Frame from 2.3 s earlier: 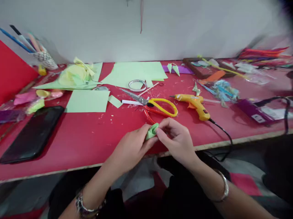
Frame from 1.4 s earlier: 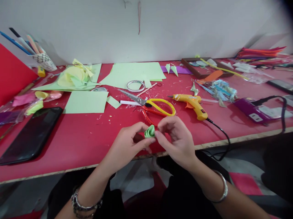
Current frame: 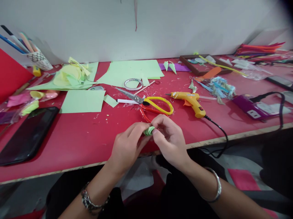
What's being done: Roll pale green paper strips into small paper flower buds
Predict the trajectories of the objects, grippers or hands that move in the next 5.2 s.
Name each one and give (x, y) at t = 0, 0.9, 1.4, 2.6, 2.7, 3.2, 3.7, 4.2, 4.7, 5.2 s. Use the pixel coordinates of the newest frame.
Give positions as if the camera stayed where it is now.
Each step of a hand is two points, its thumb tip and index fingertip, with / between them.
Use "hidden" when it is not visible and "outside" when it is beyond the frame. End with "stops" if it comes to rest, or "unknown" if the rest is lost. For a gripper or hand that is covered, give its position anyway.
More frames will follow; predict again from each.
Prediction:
pale green rolled paper bud: (149, 131) (146, 131) (145, 130) (149, 130) (149, 130) (147, 129) (148, 130) (147, 124) stops
left hand: (150, 134)/(150, 129) (147, 133)/(148, 129) (146, 131)/(147, 128) (148, 133)/(146, 132) (149, 134)/(147, 131) (147, 132)/(144, 131) (146, 133)/(144, 132) (148, 130)/(149, 125) (146, 126)/(153, 125) (145, 126)/(151, 129)
right hand: (153, 130)/(155, 133) (149, 128)/(152, 132) (146, 129)/(150, 131) (154, 129)/(151, 129) (153, 129)/(152, 129) (148, 129)/(150, 129) (150, 130)/(149, 130) (152, 125)/(154, 129) (152, 129)/(155, 122) (151, 127)/(148, 125)

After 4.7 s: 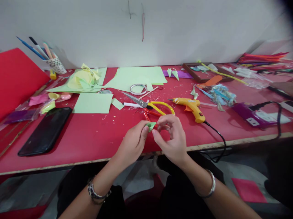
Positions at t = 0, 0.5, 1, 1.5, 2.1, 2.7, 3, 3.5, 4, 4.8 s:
pale green rolled paper bud: (151, 127) (150, 127) (149, 129) (148, 130) (148, 132) (146, 136) (145, 141) (144, 137) (144, 137) (144, 133)
left hand: (150, 127)/(156, 127) (149, 127)/(154, 130) (149, 128)/(156, 128) (148, 127)/(153, 134) (148, 127)/(149, 138) (150, 142)/(149, 141) (148, 144)/(150, 145) (151, 142)/(146, 139) (151, 140)/(145, 135) (151, 137)/(145, 132)
right hand: (155, 130)/(158, 124) (154, 128)/(152, 126) (154, 128)/(151, 127) (153, 129)/(152, 131) (152, 130)/(148, 132) (152, 134)/(148, 136) (151, 141)/(146, 143) (151, 138)/(150, 139) (150, 138)/(150, 138) (149, 136)/(149, 135)

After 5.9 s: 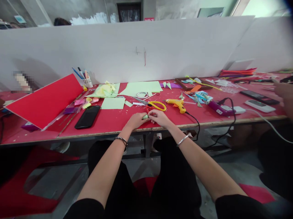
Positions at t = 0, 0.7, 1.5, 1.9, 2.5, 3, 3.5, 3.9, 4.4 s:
pale green rolled paper bud: (146, 117) (146, 117) (149, 123) (149, 122) (135, 105) (131, 100) (133, 105) stops
left hand: (150, 119)/(147, 119) (149, 118)/(146, 119) (148, 124)/(147, 124) (148, 123)/(147, 124) (137, 104)/(135, 109) (134, 103)/(134, 104) (135, 107)/(135, 108) stops
right hand: (148, 117)/(149, 116) (154, 127)/(153, 118) (166, 127)/(160, 124) (166, 128)/(160, 124) (161, 129)/(158, 122) (133, 98)/(132, 97) (135, 102)/(134, 103) (136, 103)/(135, 103) (137, 104)/(135, 105)

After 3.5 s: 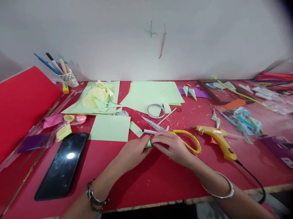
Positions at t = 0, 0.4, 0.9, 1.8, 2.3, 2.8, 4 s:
left hand: (150, 147)/(149, 145) (148, 144)/(146, 142) (149, 147)/(147, 145) (149, 140)/(151, 136) (149, 142)/(151, 138) (150, 142)/(150, 139) (153, 145)/(150, 144)
right hand: (155, 144)/(151, 146) (154, 141)/(151, 142) (155, 143)/(152, 145) (157, 141)/(153, 139) (156, 141)/(152, 140) (156, 141)/(152, 142) (158, 141)/(156, 142)

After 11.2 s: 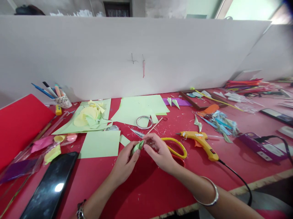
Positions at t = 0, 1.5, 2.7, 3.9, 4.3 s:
left hand: (139, 148)/(142, 143) (143, 154)/(143, 147) (142, 153)/(142, 149) stops
right hand: (145, 145)/(143, 140) (144, 147)/(143, 142) (146, 146)/(146, 147) (142, 149)/(140, 148) (143, 148)/(141, 148)

